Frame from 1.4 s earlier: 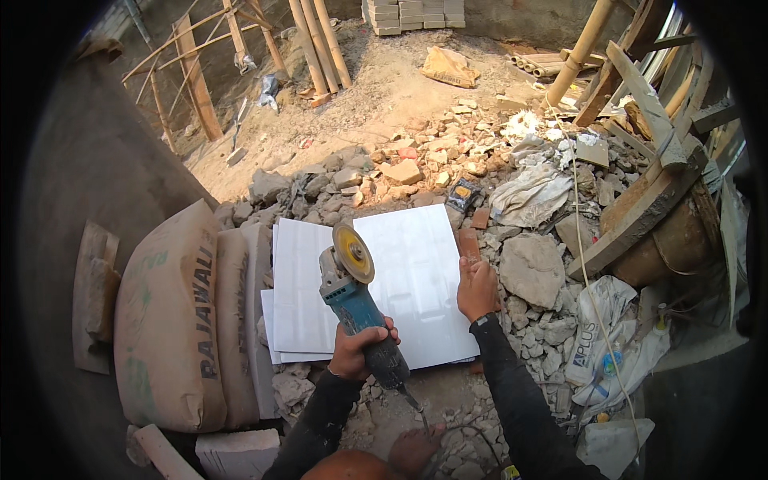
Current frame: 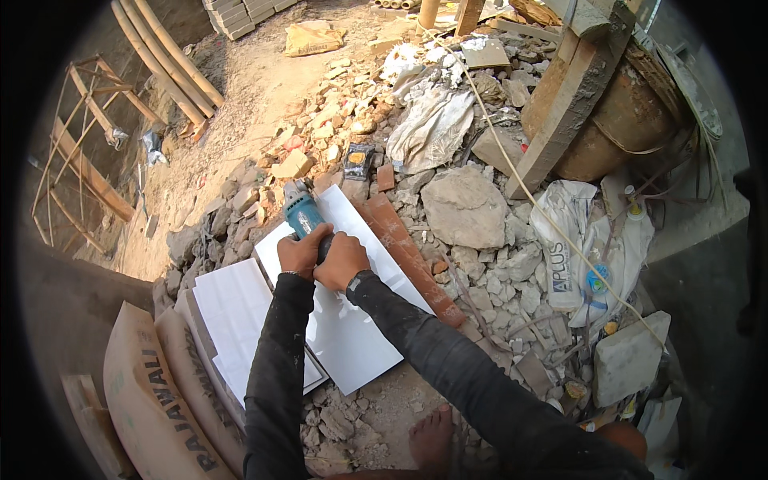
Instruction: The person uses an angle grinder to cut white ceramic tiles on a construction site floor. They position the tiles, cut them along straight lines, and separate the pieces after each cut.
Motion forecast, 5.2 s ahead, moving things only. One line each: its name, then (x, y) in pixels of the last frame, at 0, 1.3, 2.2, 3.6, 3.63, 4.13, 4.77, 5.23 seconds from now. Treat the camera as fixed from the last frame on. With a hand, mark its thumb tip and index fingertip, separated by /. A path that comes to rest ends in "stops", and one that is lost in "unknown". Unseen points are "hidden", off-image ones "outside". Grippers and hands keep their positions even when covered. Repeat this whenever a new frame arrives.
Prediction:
teal angle grinder: (307, 221) (305, 218) (305, 219) (309, 229) (309, 230) (312, 231) stops
left hand: (327, 226)/(321, 235) (323, 222)/(318, 233) (325, 225)/(319, 236) (329, 238)/(323, 247) (329, 238)/(323, 247) (333, 239)/(327, 249) stops
right hand: (317, 270)/(338, 248) (314, 266)/(331, 246) (316, 270)/(332, 251) (319, 282)/(334, 264) (320, 283)/(335, 265) (324, 285)/(340, 266) stops

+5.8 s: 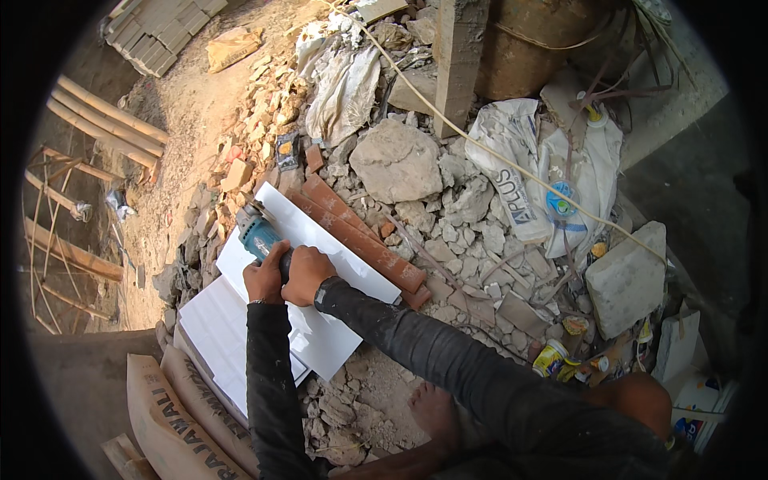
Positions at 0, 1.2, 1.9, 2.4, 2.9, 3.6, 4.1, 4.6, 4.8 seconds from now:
teal angle grinder: (263, 239) (266, 243) (268, 246) (271, 248) (273, 249) (275, 252) (280, 257) stops
left hand: (283, 242)/(282, 251) (286, 246)/(287, 256) (290, 250)/(289, 259) (294, 253)/(293, 262) (294, 254)/(293, 263) (297, 257)/(296, 266) (301, 261)/(300, 270) stops
right hand: (289, 288)/(299, 267) (292, 295)/(305, 269) (296, 296)/(308, 272) (301, 300)/(312, 276) (302, 302)/(313, 277) (304, 306)/(315, 278) (309, 311)/(321, 282) stops

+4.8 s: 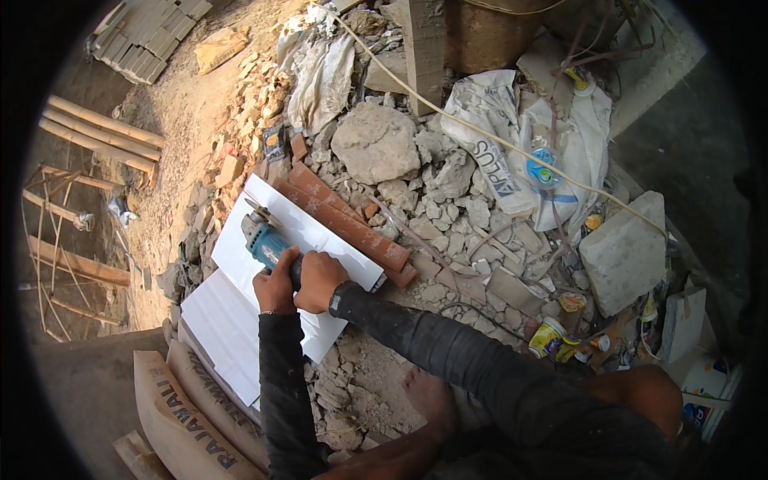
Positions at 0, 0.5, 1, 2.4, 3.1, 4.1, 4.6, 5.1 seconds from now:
teal angle grinder: (271, 247) (272, 249) (276, 252) (285, 261) (289, 264) (294, 268) (294, 269) (298, 274)
left hand: (292, 249)/(293, 258) (293, 249)/(293, 258) (296, 254)/(296, 263) (306, 261)/(305, 270) (310, 264)/(308, 272) (316, 270)/(314, 277) (319, 271)/(314, 278) (323, 275)/(320, 282)
right hand: (300, 298)/(312, 269) (302, 297)/(313, 270) (307, 303)/(318, 272) (319, 309)/(328, 281) (320, 312)/(330, 283) (327, 317)/(336, 290) (328, 318)/(338, 290) (335, 323)/(343, 295)

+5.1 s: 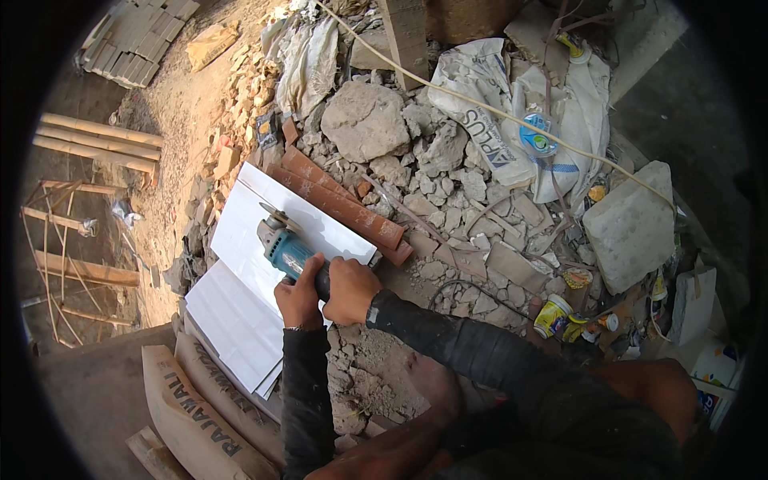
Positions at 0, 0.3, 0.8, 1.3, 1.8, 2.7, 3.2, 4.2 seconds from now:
teal angle grinder: (293, 257) (294, 257) (298, 262) (302, 265) (305, 266) (311, 271) (315, 273) (321, 278)
left hand: (317, 257)/(316, 264) (319, 258)/(316, 265) (323, 262)/(320, 267) (327, 264)/(324, 269) (329, 266)/(325, 271) (334, 271)/(335, 274) (339, 274)/(340, 278) (346, 279)/(346, 284)
right hand: (332, 305)/(339, 277) (333, 306)/(341, 277) (337, 308)/(345, 280) (342, 310)/(349, 282) (344, 314)/(351, 284) (350, 320)/(359, 288) (354, 324)/(363, 294) (363, 327)/(371, 297)

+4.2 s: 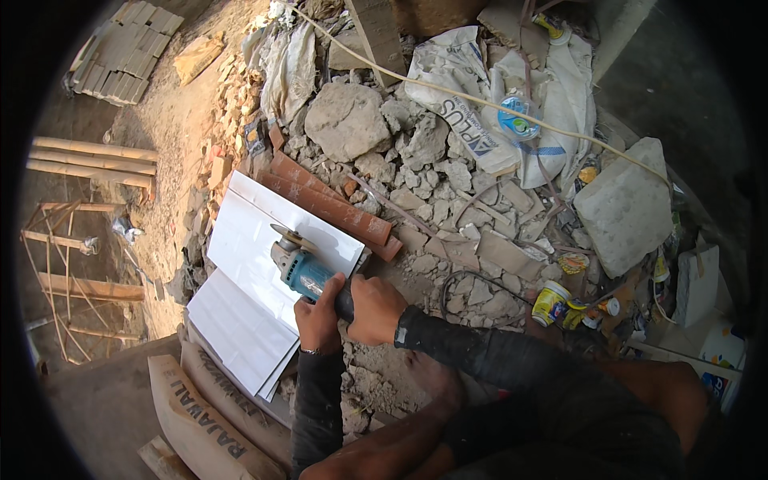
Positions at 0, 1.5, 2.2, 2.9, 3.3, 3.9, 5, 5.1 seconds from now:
teal angle grinder: (312, 278) (322, 285) (328, 290) (332, 291) (335, 294) (338, 295) (345, 304) (346, 304)
left hand: (337, 278)/(337, 282) (348, 284)/(350, 290) (354, 290)/(354, 294) (358, 291)/(358, 296) (362, 293)/(362, 299) (364, 296)/(363, 302) (371, 304)/(370, 312) (373, 304)/(371, 311)
right hand: (356, 324)/(363, 294) (369, 331)/(375, 300) (376, 337)/(381, 304) (378, 338)/(384, 305) (382, 340)/(387, 308) (386, 342)/(391, 312) (391, 352)/(397, 319) (391, 351)/(398, 316)

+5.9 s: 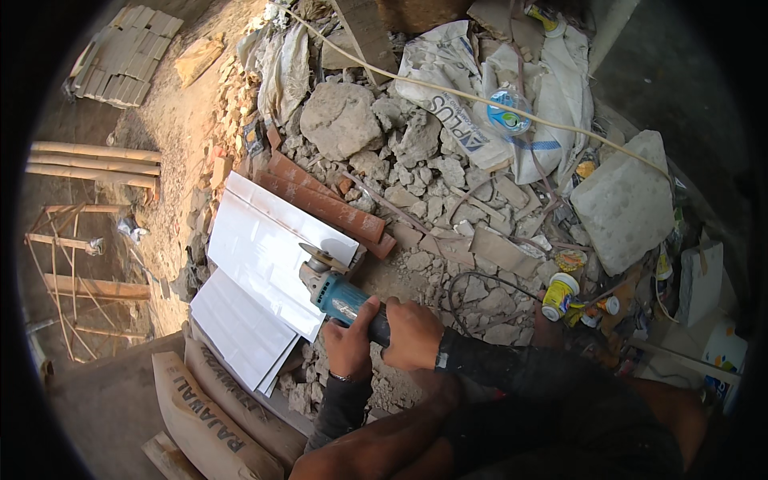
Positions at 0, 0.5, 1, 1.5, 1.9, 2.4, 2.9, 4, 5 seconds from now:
teal angle grinder: (346, 301) (349, 304) (351, 305) (353, 305) (354, 307) (348, 309) (266, 267) (229, 211) (228, 211)
left hand: (372, 302)/(370, 308) (375, 303)/(372, 307) (377, 304)/(375, 309) (379, 305)/(377, 310) (380, 307)/(378, 312) (374, 309)/(372, 313) (289, 265)/(289, 268) (242, 208)/(248, 218) (241, 206)/(246, 217)
right hand: (392, 347)/(398, 315) (395, 348)/(402, 318) (397, 348)/(404, 320) (399, 351)/(405, 320) (401, 353)/(406, 320) (398, 356)/(403, 322) (319, 308)/(318, 273) (254, 242)/(263, 219) (252, 244)/(263, 219)

